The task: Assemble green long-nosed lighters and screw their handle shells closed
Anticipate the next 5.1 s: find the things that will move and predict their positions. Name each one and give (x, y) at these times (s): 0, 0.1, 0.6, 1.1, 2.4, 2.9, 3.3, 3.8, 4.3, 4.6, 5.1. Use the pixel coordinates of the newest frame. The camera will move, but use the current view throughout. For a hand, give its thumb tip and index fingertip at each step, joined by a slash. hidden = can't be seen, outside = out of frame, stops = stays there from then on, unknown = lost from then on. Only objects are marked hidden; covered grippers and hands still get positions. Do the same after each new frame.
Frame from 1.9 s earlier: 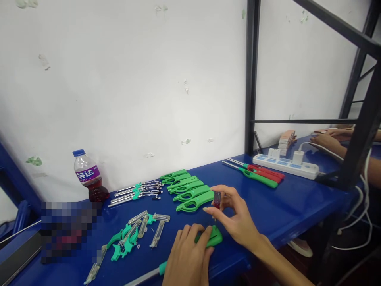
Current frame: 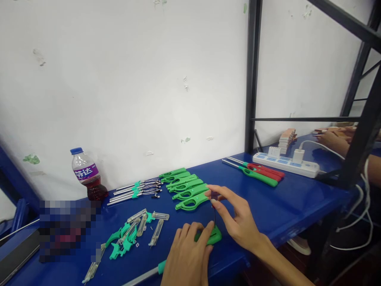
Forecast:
left hand: (202, 244)/(214, 225) (202, 244)/(214, 225) (203, 244)/(218, 234) (201, 246)/(219, 233) stops
right hand: (215, 202)/(207, 188) (213, 202)/(208, 190) (220, 200)/(209, 194) (215, 203)/(209, 190) (215, 203)/(205, 193) (213, 205)/(207, 196) (214, 203)/(208, 194) stops

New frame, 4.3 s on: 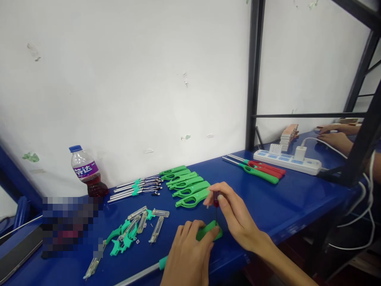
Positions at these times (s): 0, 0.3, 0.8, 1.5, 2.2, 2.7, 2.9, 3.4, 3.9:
small screwdriver with purple and red handle: (216, 205) (217, 205) (217, 204) (218, 205) (216, 208) (220, 202) (226, 195) (210, 202) (206, 211)
right hand: (217, 199)/(206, 191) (211, 201)/(209, 191) (214, 200)/(209, 190) (210, 202)/(210, 193) (211, 208)/(207, 195) (211, 201)/(214, 193) (219, 193)/(222, 185) (208, 192)/(213, 189) (204, 202)/(208, 210)

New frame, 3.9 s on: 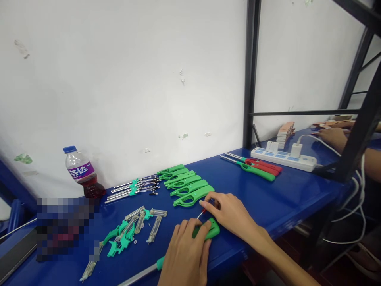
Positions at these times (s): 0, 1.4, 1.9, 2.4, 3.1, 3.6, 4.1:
assembled green long-nosed lighter: (202, 230) (215, 180) (242, 178) (232, 181) stops
green handle shell base half: (193, 198) (193, 198) (193, 198) (193, 198) (201, 203) (206, 237) (206, 233)
green handle shell cover half: (195, 195) (195, 195) (195, 195) (195, 195) (200, 200) (199, 235) (219, 195)
left hand: (202, 239)/(211, 223) (152, 216)/(163, 211) (133, 206)/(138, 202) (173, 222)/(183, 214) (178, 230)/(190, 228) (146, 216)/(156, 209) (128, 210)/(138, 208)
right hand: (202, 200)/(205, 208) (229, 183)/(233, 200) (253, 178)/(254, 183) (216, 192)/(213, 188) (209, 201)/(209, 196) (213, 237)/(206, 227) (227, 198)/(224, 191)

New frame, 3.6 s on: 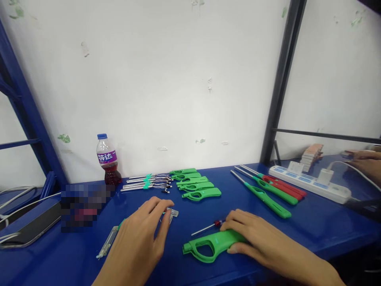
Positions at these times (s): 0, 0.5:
green handle shell cover half: (219, 241) (237, 205)
left hand: (166, 209)/(174, 205) (147, 201)/(154, 200)
right hand: (228, 248)/(220, 236) (243, 210)/(238, 203)

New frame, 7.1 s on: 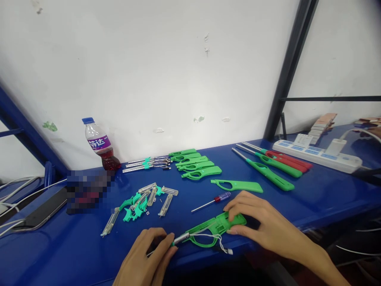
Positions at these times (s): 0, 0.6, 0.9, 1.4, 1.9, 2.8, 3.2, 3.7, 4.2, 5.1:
right hand: (227, 231)/(233, 227) (227, 231)/(231, 228) (227, 231)/(230, 227) (216, 208)/(209, 206) (211, 211)/(207, 212) (208, 210)/(211, 213) (214, 222)/(218, 224) (220, 235)/(218, 234) (220, 233)/(220, 233) (219, 230)/(217, 230)

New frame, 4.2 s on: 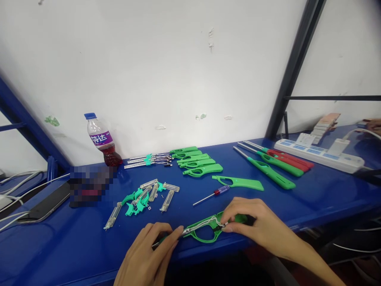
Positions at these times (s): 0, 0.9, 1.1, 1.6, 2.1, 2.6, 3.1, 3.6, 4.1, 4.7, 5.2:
green handle shell base half: (217, 224) (217, 224) (217, 224) (215, 216) (215, 216) stops
metal nozzle tube with teal collar and wired igniter: (165, 239) (166, 240) (167, 238) (167, 228) (167, 229) (172, 225) stops
small teal plastic trigger: hidden hidden hidden hidden (137, 207) (195, 212) (202, 222) (207, 219) (210, 219) stops
left hand: (169, 243)/(183, 226) (171, 244)/(179, 227) (170, 240)/(181, 229) (149, 206)/(150, 196) (143, 200)/(146, 191) (187, 206)/(197, 208) (188, 216)/(200, 218) (189, 219)/(203, 215) (197, 215)/(207, 216) (195, 214)/(207, 215) (190, 215)/(207, 210)
right hand: (220, 228)/(221, 229) (220, 226)/(217, 225) (220, 226)/(219, 223) (219, 220)/(218, 221) (219, 220)/(219, 222) (218, 219)/(219, 221) (219, 220)/(219, 221) (221, 217)/(220, 219) stops

